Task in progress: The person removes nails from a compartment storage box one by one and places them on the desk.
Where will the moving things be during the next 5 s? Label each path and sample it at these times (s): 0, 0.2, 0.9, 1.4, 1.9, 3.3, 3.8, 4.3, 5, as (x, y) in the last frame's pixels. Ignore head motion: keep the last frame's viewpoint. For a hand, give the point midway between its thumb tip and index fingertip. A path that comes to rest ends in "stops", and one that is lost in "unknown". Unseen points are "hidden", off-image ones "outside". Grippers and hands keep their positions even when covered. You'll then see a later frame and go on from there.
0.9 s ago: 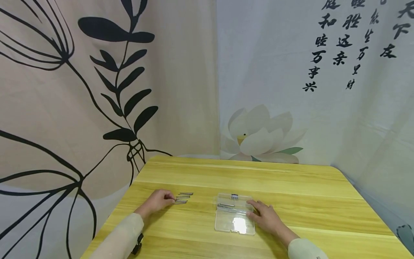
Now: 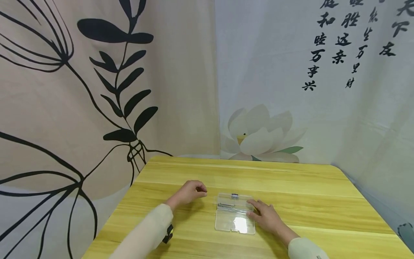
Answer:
silver metal nail: hidden hidden hidden hidden hidden (214, 192) (203, 190) (188, 193) (178, 199)
left hand: (203, 193) (212, 195) (225, 204) (227, 206) (227, 205) (205, 190) (192, 190) (180, 193) (170, 200)

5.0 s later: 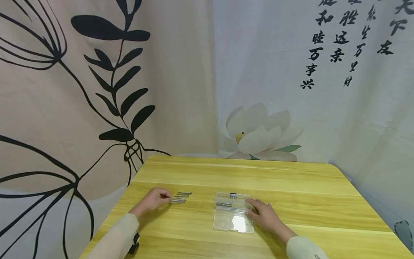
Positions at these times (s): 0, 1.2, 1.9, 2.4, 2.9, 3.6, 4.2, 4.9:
left hand: (168, 200) (167, 203) (186, 191) (211, 193) (223, 201) (225, 206) (226, 205) (220, 193)

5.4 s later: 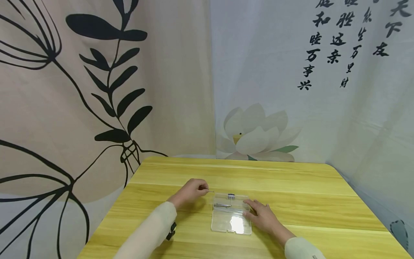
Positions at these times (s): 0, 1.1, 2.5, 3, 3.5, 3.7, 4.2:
silver metal nail: (214, 191) (181, 198) (174, 208) stops
left hand: (205, 191) (173, 199) (170, 205) (179, 197) (204, 194) (212, 195) (224, 200)

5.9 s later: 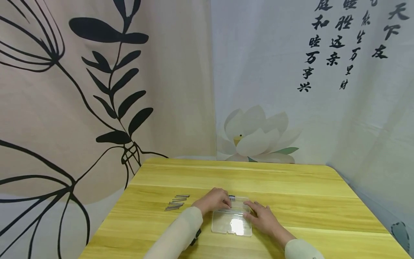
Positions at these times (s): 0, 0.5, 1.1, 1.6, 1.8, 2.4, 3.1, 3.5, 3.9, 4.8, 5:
silver metal nail: hidden hidden hidden hidden hidden hidden hidden hidden (227, 200) (200, 188) (191, 187)
left hand: (227, 208) (224, 209) (226, 210) (224, 209) (222, 209) (223, 209) (223, 209) (221, 207) (218, 200) (190, 186) (184, 186)

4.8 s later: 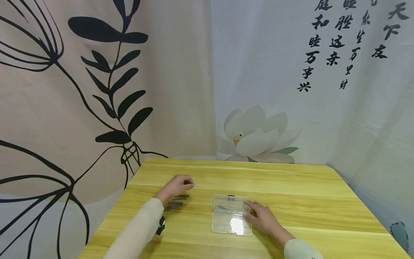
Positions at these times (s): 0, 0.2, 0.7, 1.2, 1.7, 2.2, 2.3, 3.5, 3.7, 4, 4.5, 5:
silver metal nail: (199, 188) (191, 187) (184, 189) (184, 191) stops
left hand: (190, 186) (183, 186) (176, 188) (177, 191) (178, 191) (187, 184) (190, 184) (220, 204) stops

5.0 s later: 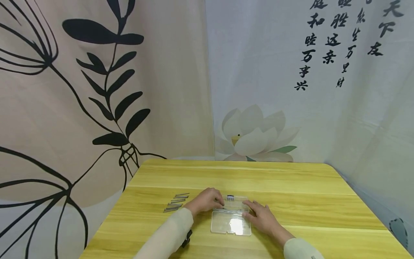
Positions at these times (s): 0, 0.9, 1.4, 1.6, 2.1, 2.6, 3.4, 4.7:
silver metal nail: hidden hidden (224, 198) (221, 194) (207, 189) (193, 188) (183, 190) hidden
left hand: (220, 206) (220, 207) (217, 197) (213, 194) (201, 189) (186, 187) (176, 190) (194, 187)

